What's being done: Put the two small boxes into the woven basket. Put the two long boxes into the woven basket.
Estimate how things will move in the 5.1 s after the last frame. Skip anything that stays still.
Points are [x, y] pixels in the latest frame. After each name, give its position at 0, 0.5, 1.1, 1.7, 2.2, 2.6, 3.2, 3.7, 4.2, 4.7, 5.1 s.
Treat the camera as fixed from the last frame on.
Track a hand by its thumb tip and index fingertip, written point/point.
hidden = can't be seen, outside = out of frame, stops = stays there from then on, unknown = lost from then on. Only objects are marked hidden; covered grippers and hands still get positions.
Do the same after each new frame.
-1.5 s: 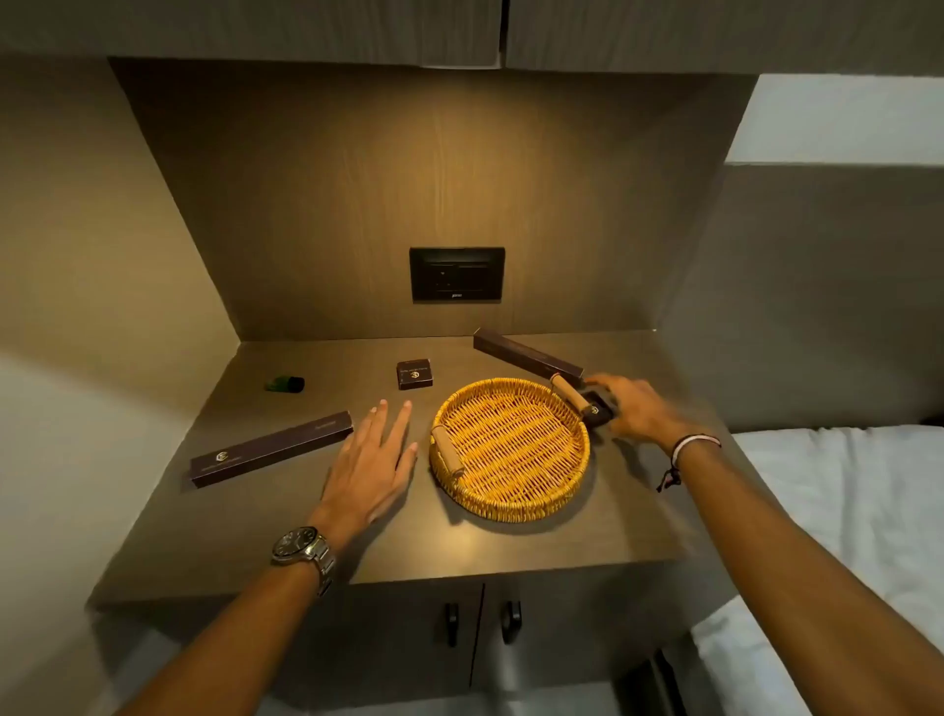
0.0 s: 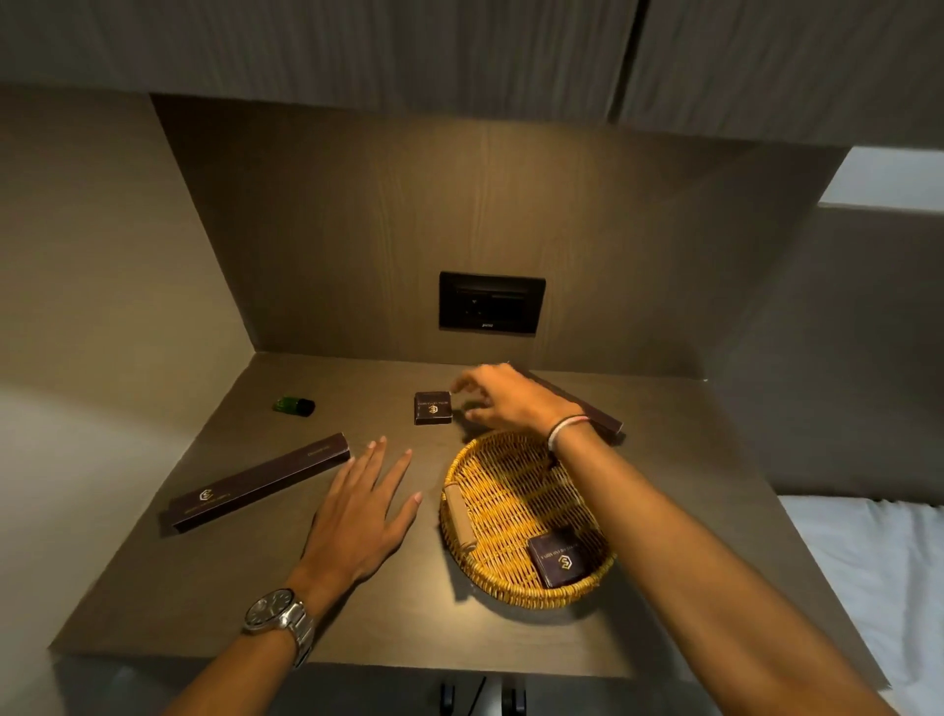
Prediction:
small dark brown box: [432, 407] [459, 400] [534, 519] [541, 523] stops
long dark brown box: [572, 404] [572, 404] [572, 404] [555, 398] [548, 417] [551, 457] stops
long dark brown box: [260, 481] [260, 481] [260, 481] [260, 481] [260, 481] [260, 481] [266, 487] [456, 412] [467, 426] [468, 445] [484, 505]
left hand: [416, 493]/[407, 445] [416, 491]/[405, 442] [416, 492]/[405, 444] [415, 492]/[403, 444] [416, 493]/[404, 445] [411, 489]/[402, 453] [271, 505]/[282, 462] [469, 416]/[428, 336] [473, 431]/[428, 370] [471, 433]/[427, 366] [458, 451]/[442, 422]
right hand: [465, 422]/[450, 391] [469, 431]/[442, 383] [548, 521]/[515, 498] [560, 415]/[563, 390] [533, 432]/[546, 387] [533, 423]/[554, 384] [616, 464]/[624, 433] stops

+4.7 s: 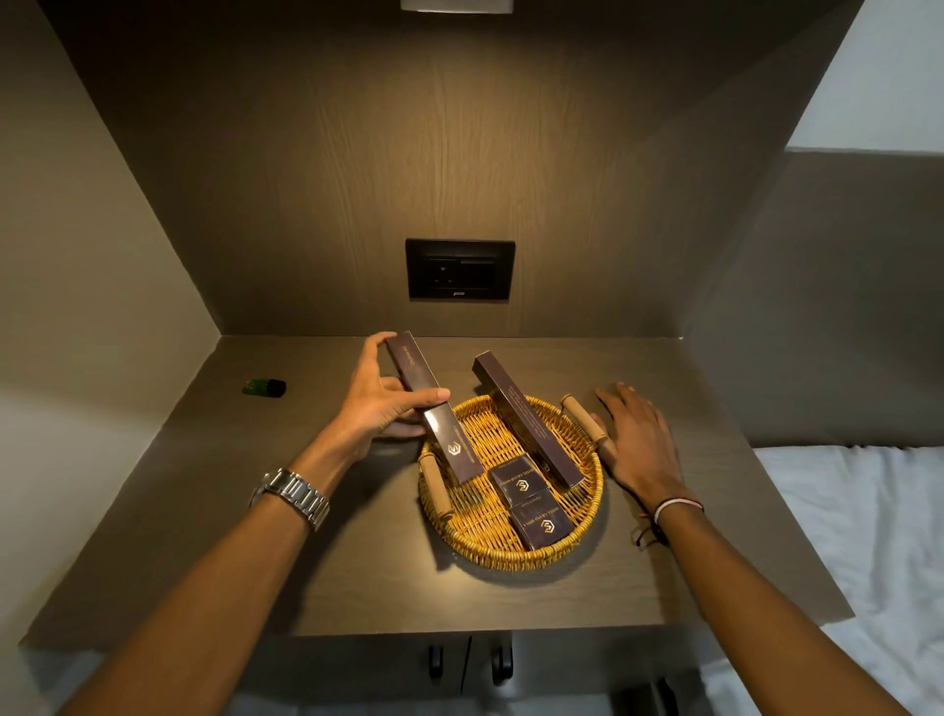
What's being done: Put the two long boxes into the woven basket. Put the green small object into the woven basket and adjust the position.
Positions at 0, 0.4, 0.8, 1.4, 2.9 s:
long dark brown box: [434, 407] [453, 466] stops
small green bottle with black cap: [265, 388] [265, 388] [313, 373] [394, 348] [462, 411]
left hand: [445, 400]/[397, 335] [433, 419]/[416, 392] [293, 383]/[302, 366] [399, 348]/[396, 329] [410, 434]/[431, 450]
right hand: [593, 419]/[602, 394] [593, 419]/[603, 395] [594, 418]/[603, 395] [594, 417]/[603, 396] [545, 392]/[526, 385]

